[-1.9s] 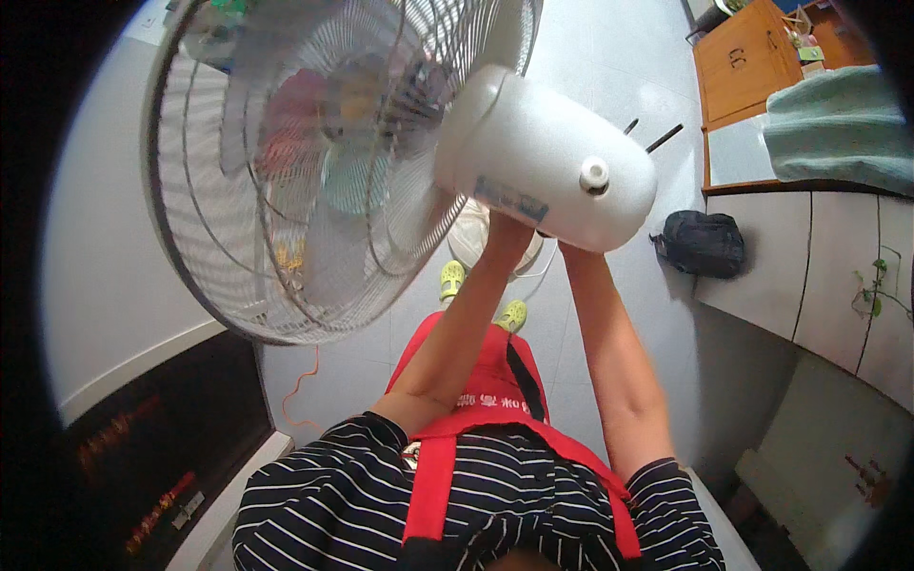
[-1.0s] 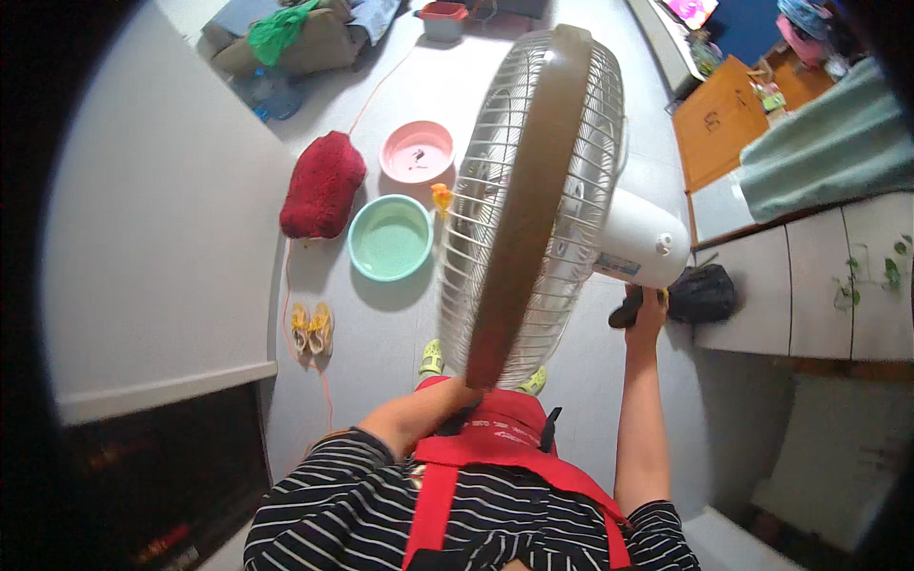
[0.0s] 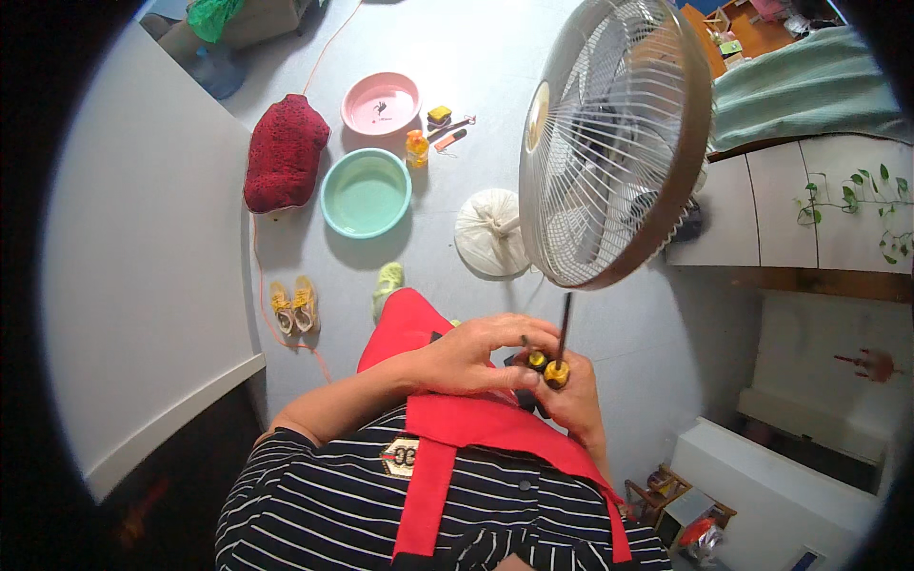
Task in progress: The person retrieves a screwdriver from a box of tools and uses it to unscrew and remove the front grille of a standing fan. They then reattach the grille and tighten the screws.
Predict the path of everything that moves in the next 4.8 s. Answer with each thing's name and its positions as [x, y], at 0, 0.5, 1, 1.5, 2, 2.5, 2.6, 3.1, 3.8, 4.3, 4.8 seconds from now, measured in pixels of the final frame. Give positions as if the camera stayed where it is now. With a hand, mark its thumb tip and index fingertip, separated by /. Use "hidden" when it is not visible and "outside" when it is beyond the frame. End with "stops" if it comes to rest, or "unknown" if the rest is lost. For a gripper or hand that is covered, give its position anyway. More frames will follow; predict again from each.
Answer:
white standing fan with wire grille: [614, 143] [614, 143] [614, 143] [610, 189] [602, 200] [574, 216] [563, 213] [555, 204] [555, 204] [559, 188] [577, 195]
green screwdriver with yellow dots: [536, 360] [461, 262] [526, 385] [564, 360] [552, 361] [534, 348] [533, 346] [516, 339] [523, 348] [589, 352] [590, 330]
black and yellow screwdriver: [557, 371] [476, 274] [515, 401] [570, 377] [547, 377] [535, 364] [533, 363] [521, 356] [525, 399] [614, 408] [617, 387]
left hand: [526, 379]/[555, 342] [413, 167]/[432, 178] [533, 260]/[562, 293] [524, 263]/[554, 285] [538, 286]/[546, 286] [533, 273]/[542, 273] [533, 269]/[542, 270] [530, 329]/[530, 327] [528, 271]/[536, 276] [532, 265]/[538, 265] [531, 270]/[538, 269]
right hand: [520, 374]/[523, 354] [447, 275]/[457, 270] [507, 374]/[516, 373] [564, 348]/[571, 351] [538, 352]/[544, 352] [519, 347]/[527, 339] [518, 347]/[525, 337] [505, 344]/[511, 340] [512, 377]/[524, 367] [595, 383]/[612, 375] [598, 363]/[612, 353]

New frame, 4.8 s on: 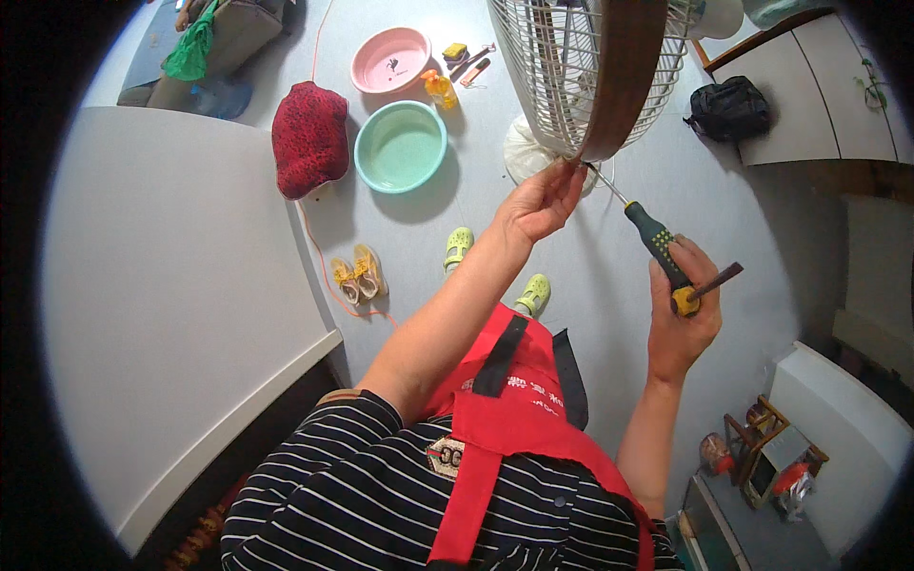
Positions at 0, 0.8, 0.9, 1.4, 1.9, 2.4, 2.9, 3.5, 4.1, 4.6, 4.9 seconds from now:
white standing fan with wire grille: [593, 64] [610, 69] [606, 69] [604, 72] [586, 28] stops
green screwdriver with yellow dots: [640, 220] [635, 214] [623, 211] [609, 212] [597, 191] [577, 193] [630, 228] [656, 227] [665, 230] [673, 233] [677, 234]
black and yellow screwdriver: [688, 298] [679, 293] [663, 286] [621, 288] [587, 255] [460, 257] [510, 224] [373, 348] [338, 321] [346, 324] [346, 324]
left hand: [562, 162]/[571, 160] [571, 159]/[578, 156] [569, 161]/[576, 156] [566, 160]/[571, 159] [587, 249]/[600, 225] [463, 217]/[502, 224] [490, 158]/[546, 172] [403, 336]/[399, 333] [371, 324]/[364, 326] [398, 321]/[391, 318] [424, 320]/[433, 320]
right hand: [659, 266]/[675, 248] [662, 266]/[673, 236] [652, 261]/[660, 231] [632, 264]/[634, 230] [633, 253]/[624, 210] [593, 249]/[587, 220] [639, 215]/[627, 198] [650, 254]/[674, 215] [732, 268]/[739, 274] [739, 253]/[734, 280] [658, 252]/[681, 245]

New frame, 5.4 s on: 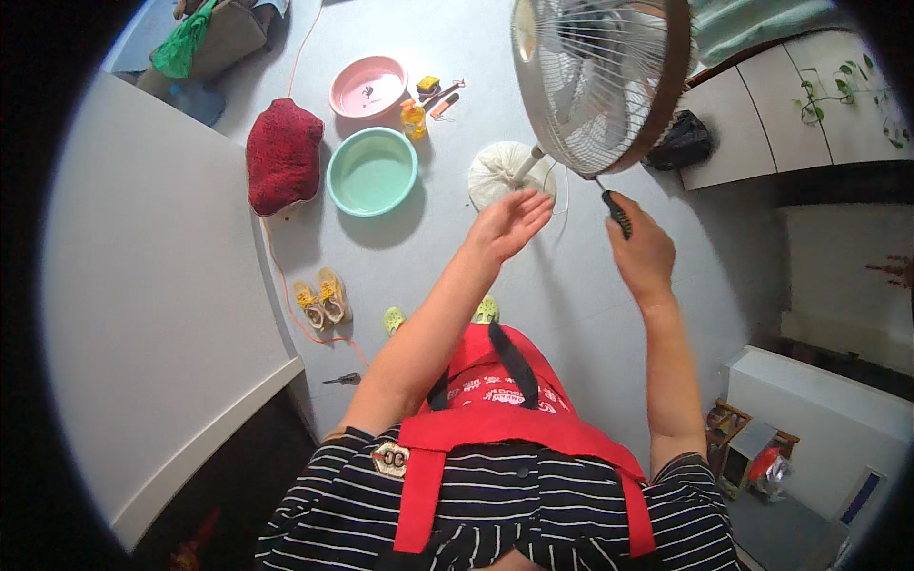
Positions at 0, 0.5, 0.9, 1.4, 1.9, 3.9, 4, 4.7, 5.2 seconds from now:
white standing fan with wire grille: [600, 79] [588, 103] [589, 103] [590, 100] [601, 100] [591, 124] [588, 124] [569, 150] [573, 148]
green screwdriver with yellow dots: [613, 207] [642, 235] [634, 223] [630, 205] [631, 202] [665, 223] [669, 226] [625, 239] [622, 235]
left hand: [518, 188]/[538, 192] [555, 156]/[587, 162] [572, 173]/[582, 171] [573, 178]/[580, 173] [578, 183]/[588, 182] [584, 184]/[596, 183] [583, 185]/[596, 183] [557, 172]/[572, 166] [559, 173]/[571, 168]
right hand: [612, 222]/[617, 197] [643, 255]/[650, 233] [636, 237]/[641, 220] [636, 211]/[640, 205] [638, 207]/[646, 201] [673, 234]/[677, 224] [677, 240]/[681, 230] [627, 257]/[634, 241] [626, 255]/[637, 238]

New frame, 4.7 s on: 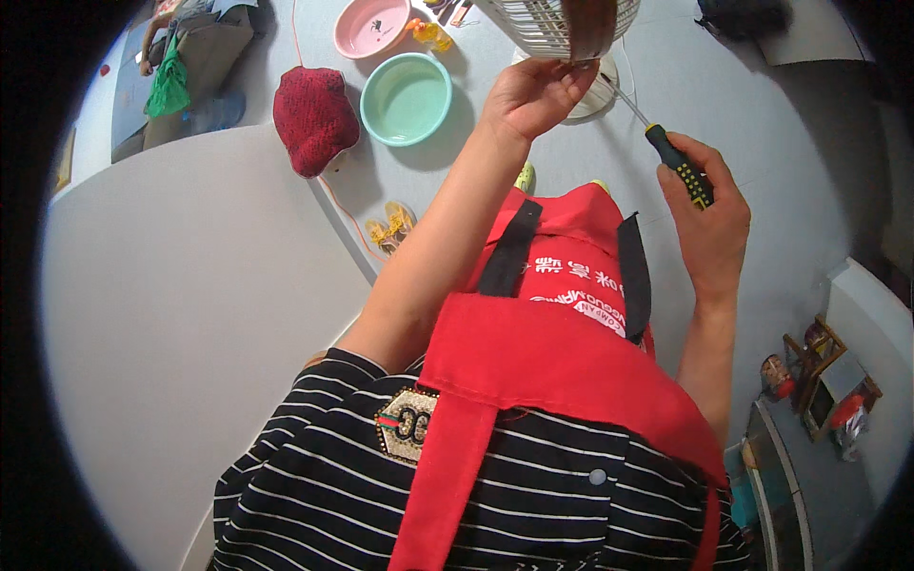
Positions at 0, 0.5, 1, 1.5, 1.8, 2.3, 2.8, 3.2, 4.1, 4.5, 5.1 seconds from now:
white standing fan with wire grille: [564, 23] [569, 18] [585, 21] [602, 21] [613, 18] [629, 16] [662, 2] [677, 4] [667, 9] [671, 14] [646, 8]
green screwdriver with yellow dots: [663, 143] [650, 141] [654, 129] [645, 99] [646, 90] [652, 83] [668, 100] [681, 107] [685, 113] [675, 118] [666, 114]
left hand: [554, 56]/[577, 42] [558, 56]/[577, 45] [560, 63]/[581, 54] [571, 60]/[590, 51] [580, 59]/[602, 54] [586, 63]/[611, 59] [606, 71]/[625, 65] [610, 73]/[633, 74] stops
right hand: [668, 173]/[678, 144] [661, 174]/[675, 143] [670, 156]/[681, 128] [660, 112]/[673, 89] [656, 98]/[670, 63] [649, 88]/[669, 61] [675, 94]/[698, 109] [682, 114]/[699, 95] [692, 129]/[710, 116] [690, 144]/[698, 109] [677, 140]/[682, 112]

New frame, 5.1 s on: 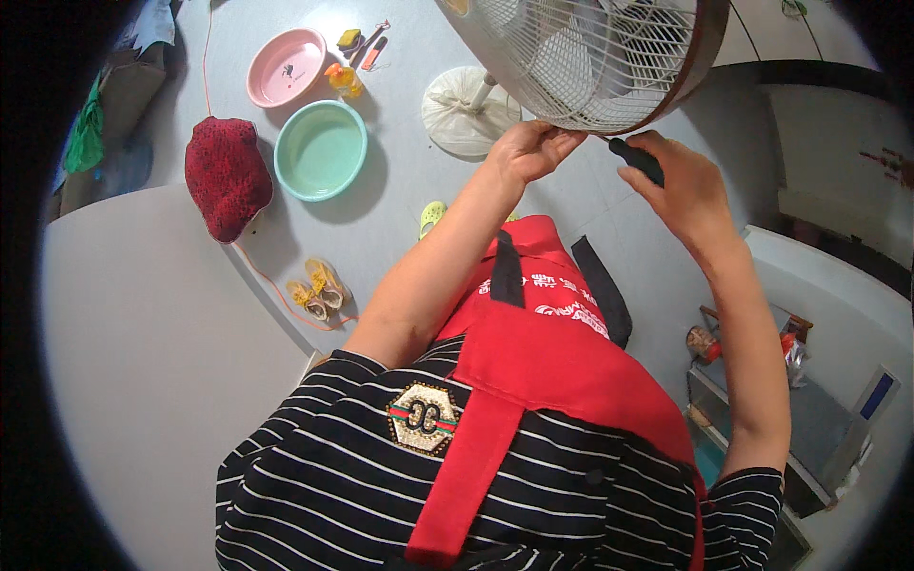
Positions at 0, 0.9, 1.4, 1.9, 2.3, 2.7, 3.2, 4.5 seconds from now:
white standing fan with wire grille: [588, 57] [520, 76] [521, 83] [527, 83] [535, 86] [546, 85] [540, 85] [511, 80]
green screwdriver with yellow dots: [626, 151] [626, 155] [620, 154] [604, 150] [598, 148] [600, 153] [602, 147] [623, 150]
left hand: [553, 113]/[573, 112] [511, 110]/[534, 98] [505, 104]/[525, 94] [505, 101]/[526, 92] [512, 103]/[533, 92] [523, 108]/[545, 97] [522, 105]/[542, 94] [515, 103]/[538, 93]
right hand: [635, 170]/[638, 149] [650, 171]/[652, 151] [642, 171]/[644, 150] [627, 164]/[627, 144] [620, 161]/[624, 146] [616, 173]/[625, 154] [620, 158]/[624, 138] [631, 159]/[636, 135]

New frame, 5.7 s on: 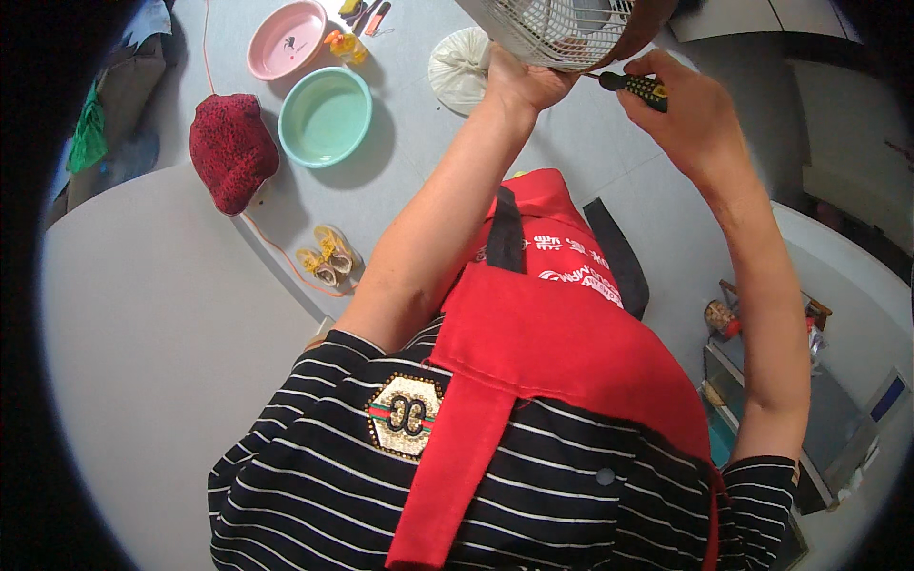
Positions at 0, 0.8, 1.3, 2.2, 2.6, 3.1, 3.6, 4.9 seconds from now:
white standing fan with wire grille: [564, 29] [563, 27] [558, 26] [549, 30] [507, 31] [511, 26] outside outside
green screwdriver with yellow dots: [620, 83] [619, 80] [610, 82] [609, 90] [646, 130] [613, 134] [610, 150] [616, 153]
left hand: [521, 14]/outside [526, 10]/outside [553, 17]/[587, 8] [522, 14]/[563, 3] [491, 34]/[530, 24] [477, 44]/[526, 42] [507, 76]/[518, 69] [526, 80]/[540, 72]
right hand: [628, 90]/[639, 70] [627, 90]/[638, 73] [624, 97]/[614, 65] [634, 106]/[616, 76] [660, 158]/[659, 129] [625, 165]/[623, 134] [622, 176]/[620, 153] [603, 166]/[598, 164]

